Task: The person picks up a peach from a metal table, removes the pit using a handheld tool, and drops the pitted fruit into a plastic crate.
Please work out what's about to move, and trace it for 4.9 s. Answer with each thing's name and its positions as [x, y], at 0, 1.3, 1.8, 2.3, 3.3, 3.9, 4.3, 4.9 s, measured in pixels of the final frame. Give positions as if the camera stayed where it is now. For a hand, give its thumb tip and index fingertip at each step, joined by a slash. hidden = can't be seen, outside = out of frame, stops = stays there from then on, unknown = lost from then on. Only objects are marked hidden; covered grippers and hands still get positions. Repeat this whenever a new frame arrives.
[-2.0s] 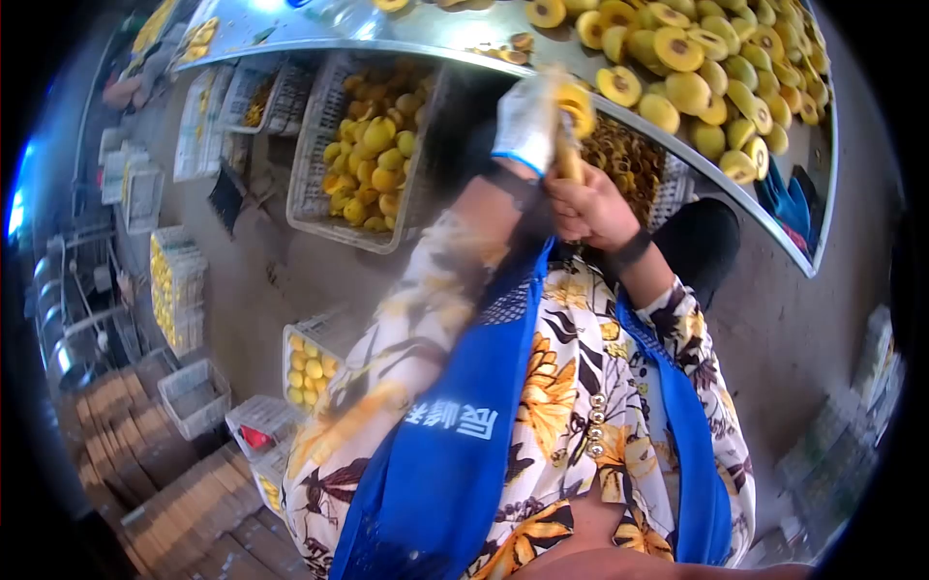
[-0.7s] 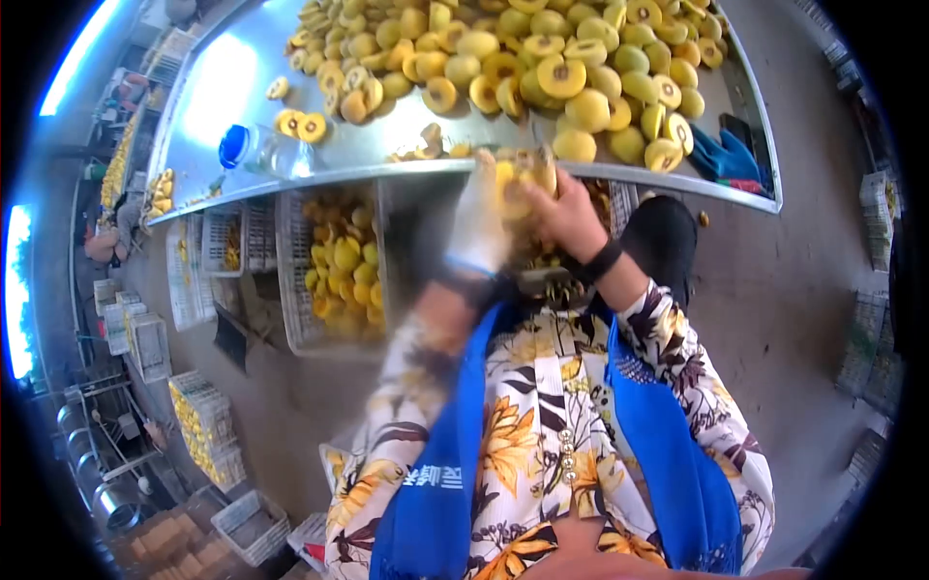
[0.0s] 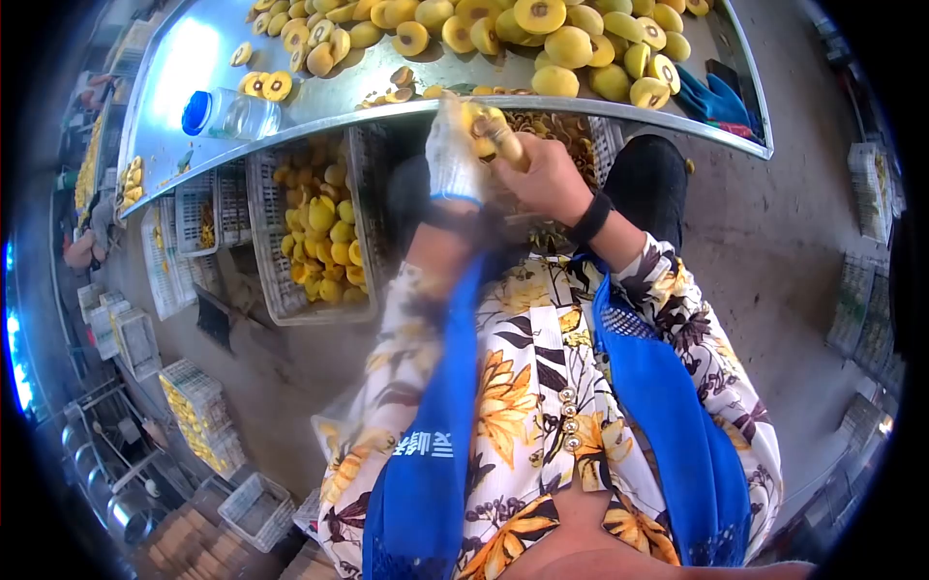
wooden-handled pitting tool: [504, 141] [498, 159] [492, 157] [501, 159] [506, 117] [490, 149] [492, 153] [492, 157]
yellow peach half: [411, 39] [411, 39] [411, 39] [411, 39] [465, 124] [477, 124] [475, 117] [484, 125]
left hand: [446, 98]/[475, 101] [455, 89]/[477, 99] [447, 82]/[476, 95] [398, 50]/[361, 33] [411, 95]/[453, 94] [437, 90]/[469, 101] [456, 87]/[463, 85] [466, 89]/[485, 100]
right hand: [495, 163]/[506, 156] [491, 184]/[498, 187] [492, 200]/[494, 200] [495, 181]/[505, 181] [492, 134]/[510, 119] [503, 181]/[512, 168] [489, 181]/[496, 167] [488, 191]/[491, 189]

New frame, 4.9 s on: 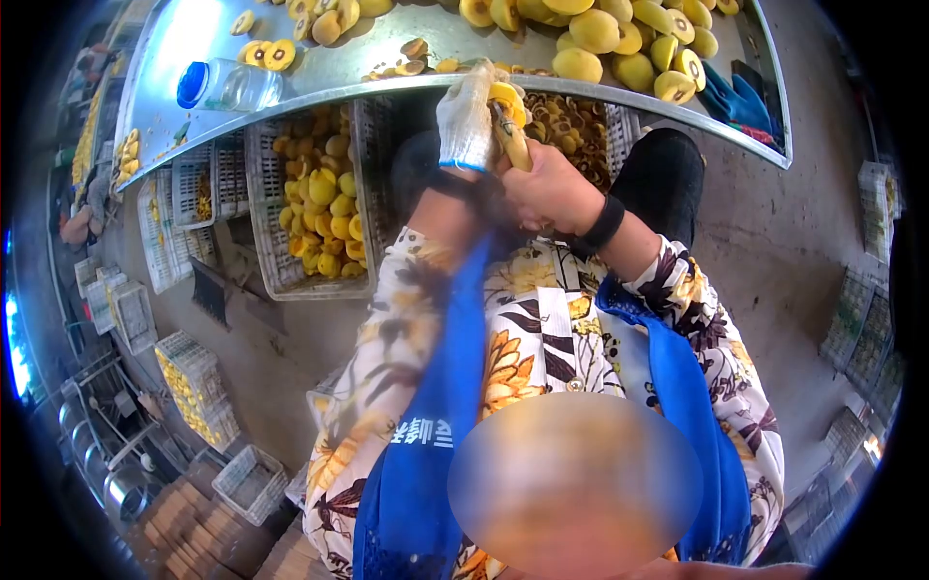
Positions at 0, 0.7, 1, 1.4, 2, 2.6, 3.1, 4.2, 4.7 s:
wooden-handled pitting tool: [511, 141] [489, 147] [475, 150] [509, 143] [563, 134] [550, 103] [537, 143] [513, 157] [514, 168]
yellow peach half: [504, 106] [482, 106] [468, 112] [332, 153] hidden hidden hidden hidden hidden
yellow peach half: [476, 10] [476, 10] [476, 10] [476, 10] [479, 10] [516, 125] [511, 141] [506, 118] [410, 108]
left hand: [487, 66]/[506, 79] [449, 65]/[474, 78] [431, 69]/[464, 77] [297, 131]/[316, 128] [474, 3]/outside [494, 91]/[506, 91] [515, 106]/[520, 102] [480, 85]/[494, 91] [379, 80]/[408, 83]
right hand: [504, 177]/[507, 174] [489, 172]/[492, 170] [474, 194]/[475, 195] [516, 169]/[524, 162] [552, 166]/[557, 168] [526, 122]/[529, 115] [525, 167]/[533, 151] [503, 187]/[503, 180] [517, 219]/[509, 214]

